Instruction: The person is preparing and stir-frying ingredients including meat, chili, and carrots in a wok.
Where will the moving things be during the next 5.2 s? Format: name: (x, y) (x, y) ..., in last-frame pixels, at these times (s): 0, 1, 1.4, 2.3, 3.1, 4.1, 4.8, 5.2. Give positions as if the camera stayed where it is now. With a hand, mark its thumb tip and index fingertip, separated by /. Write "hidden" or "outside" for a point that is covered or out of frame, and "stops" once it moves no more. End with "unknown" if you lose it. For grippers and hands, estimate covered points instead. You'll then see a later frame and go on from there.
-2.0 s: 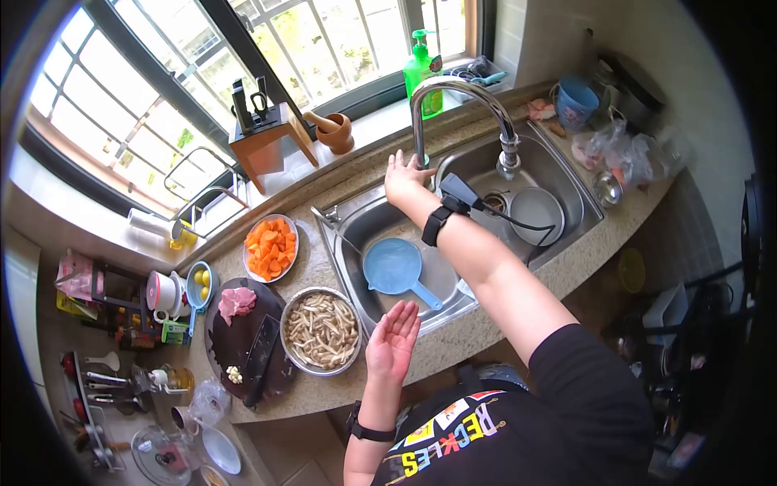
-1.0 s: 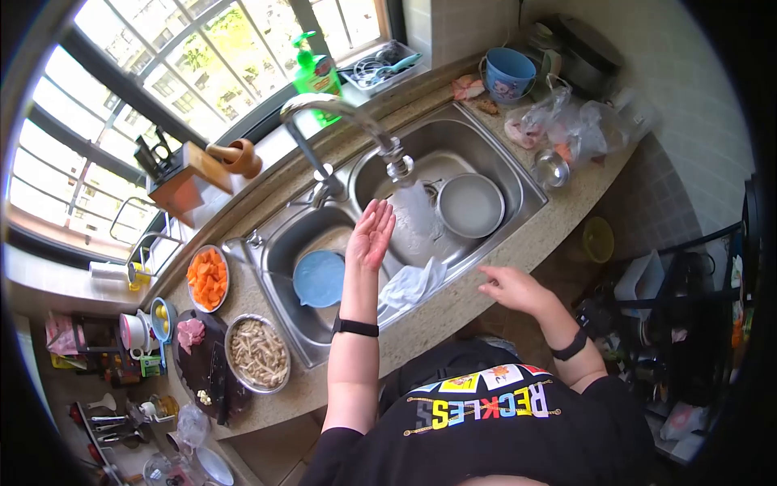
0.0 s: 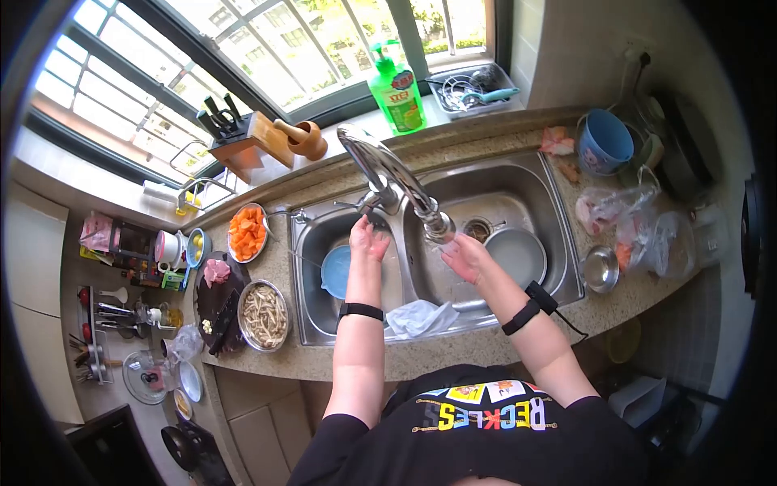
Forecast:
chrome faucet lever: (365, 207) (349, 196) (349, 196) (349, 196) hidden hidden hidden hidden
small chrome tap handle: (299, 216) (299, 216) (299, 216) (280, 221) (218, 303) hidden hidden hidden
left hand: (362, 209)/(372, 208) (408, 294)/(408, 299) (377, 339)/(367, 318) (298, 344)/(298, 330) (283, 390)/(267, 369) outside outside outside
right hand: (449, 234)/(444, 229) (462, 299)/(472, 281) (428, 291)/(430, 274) (296, 212)/(303, 209) (331, 317)/(331, 295) (259, 482)/(254, 479) (223, 478)/(223, 478) (222, 480)/(216, 474)

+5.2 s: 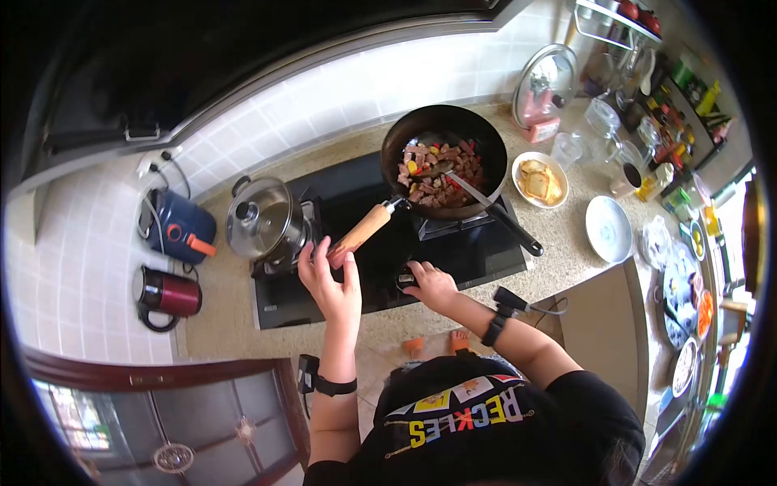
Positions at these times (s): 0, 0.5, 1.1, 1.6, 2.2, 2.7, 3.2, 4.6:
metal spatula with black handle: (483, 203) (483, 203) (523, 178) (508, 138) (477, 169) (500, 142) (464, 157) (487, 161)
left hand: (347, 253)/(327, 237) (360, 244)/(349, 227) stops
right hand: (408, 287)/(414, 266) (525, 238)/(534, 218) (589, 181)/(563, 173) (537, 120)/(548, 108) (537, 173)/(527, 160) (529, 121)/(546, 117) (505, 169)/(515, 159) (544, 179)/(532, 166)

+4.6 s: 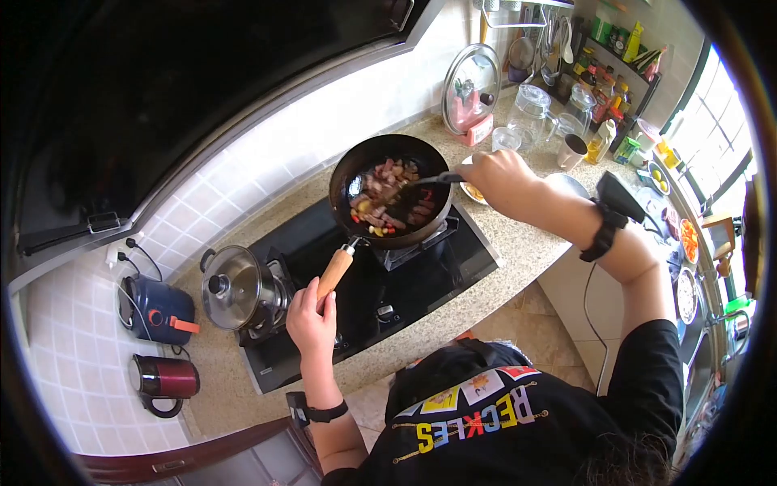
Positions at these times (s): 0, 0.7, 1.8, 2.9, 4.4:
metal spatula with black handle: (427, 181) (440, 203) (432, 199) (439, 206) (439, 206)
red seasoning jar: outside outside outside outside (610, 41)
left hand: (330, 291)/(317, 277) (330, 293)/(317, 278) (400, 297)/(399, 283) (561, 203)/(561, 194) (580, 230)/(583, 217)
right hand: (485, 181)/(471, 173) (498, 211)/(470, 199) (488, 224)/(470, 200) (560, 9)/(571, 4) (607, 61)/(614, 31)

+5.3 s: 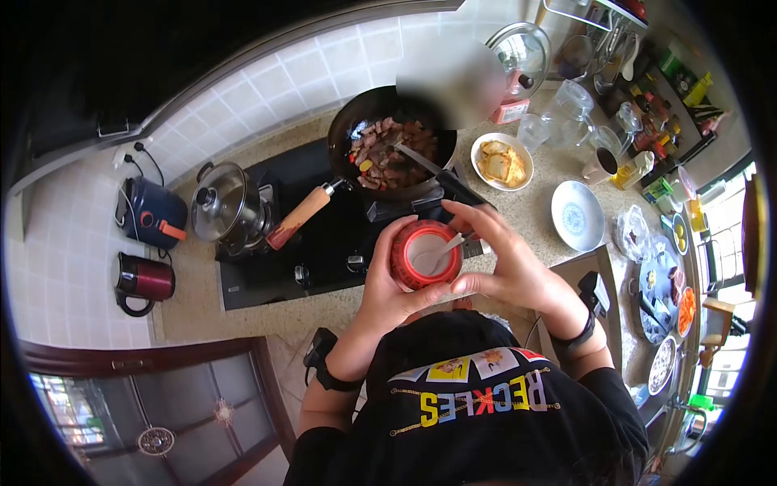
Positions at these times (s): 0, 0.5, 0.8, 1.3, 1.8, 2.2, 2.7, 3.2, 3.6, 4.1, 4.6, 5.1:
red seasoning jar: (426, 254) (419, 245) (426, 245) (428, 238) (410, 196) (396, 199) (402, 215) (424, 233) (426, 244) (429, 243) (415, 221) (398, 209)
small white spoon: (446, 248) (430, 247) (437, 251) (438, 229) (426, 153) (382, 110) (420, 141) (430, 239) (434, 238) (435, 244) (426, 221) (410, 192)
left hand: (449, 287)/(413, 215) (448, 275)/(403, 207) (450, 271)/(410, 208) (453, 260)/(414, 202) (435, 207)/(396, 170) (418, 205)/(380, 173) (424, 226)/(388, 186) (449, 254)/(413, 201) (450, 267)/(413, 209) (452, 268)/(416, 209) (438, 240)/(402, 189) (421, 221)/(385, 179)
right hand: (451, 288)/(451, 206) (460, 255)/(453, 236) (456, 252)/(453, 243) (461, 208)/(463, 214) (452, 125)/(451, 133) (392, 87)/(401, 90) (436, 114)/(440, 121) (444, 238)/(447, 228) (451, 215)/(458, 223) (451, 224)/(458, 231) (438, 211)/(444, 212) (424, 166)/(433, 176)

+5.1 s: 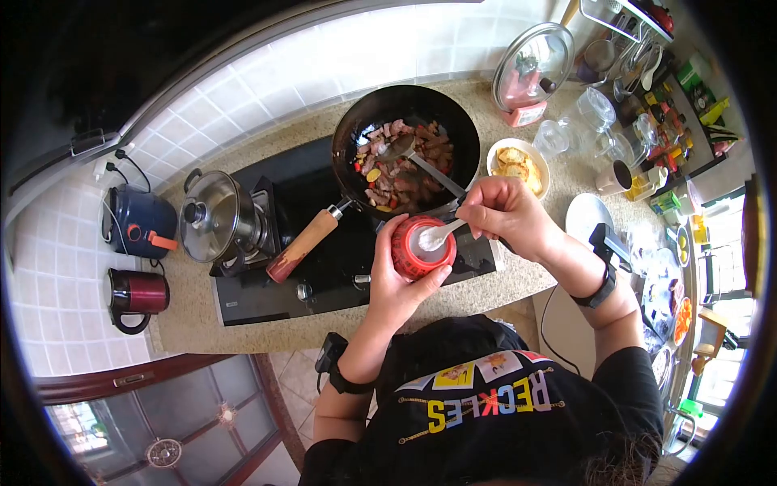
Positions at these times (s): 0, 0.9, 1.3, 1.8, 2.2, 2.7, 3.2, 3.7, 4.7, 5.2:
metal spatula with black handle: (439, 177) (439, 177) (439, 177) (439, 177) hidden hidden hidden (443, 180) (466, 173) (445, 127)
red seasoning jar: (422, 249) (433, 263) (519, 293) (643, 204) (676, 32) outside (642, 2) stops
small white spoon: (439, 234) (451, 254) (540, 287) (540, 287) (540, 287) (540, 287) hidden hidden hidden hidden
left hand: (449, 267)/(407, 213) (456, 286)/(419, 227) (534, 325)/(518, 253) (622, 255)/(602, 210) (625, 216)/(620, 202) unknown
right hand: (460, 209)/(468, 219) (472, 231)/(472, 233) (527, 351)/(546, 259) (638, 234)/(654, 175) (668, 33)/(680, 34) outside/(650, 1) unknown

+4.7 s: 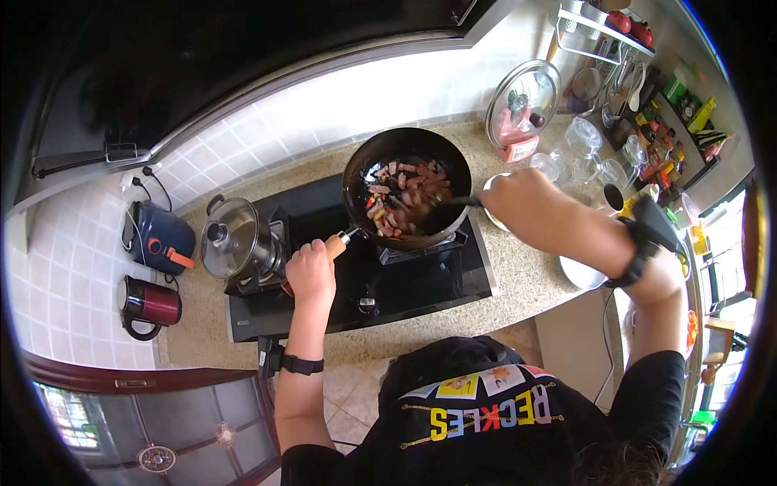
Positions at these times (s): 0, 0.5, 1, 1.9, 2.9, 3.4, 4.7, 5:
metal spatula with black handle: (455, 202) (440, 164) (440, 211) (483, 189) (459, 197) (427, 152) (426, 170) (455, 194)
right hand: (510, 206)/(503, 203) (471, 149)/(486, 146) (489, 205)/(477, 200) (550, 167)/(516, 171) (504, 168)/(501, 160) (482, 173)/(478, 164) (465, 154)/(476, 151) (494, 169)/(496, 160)

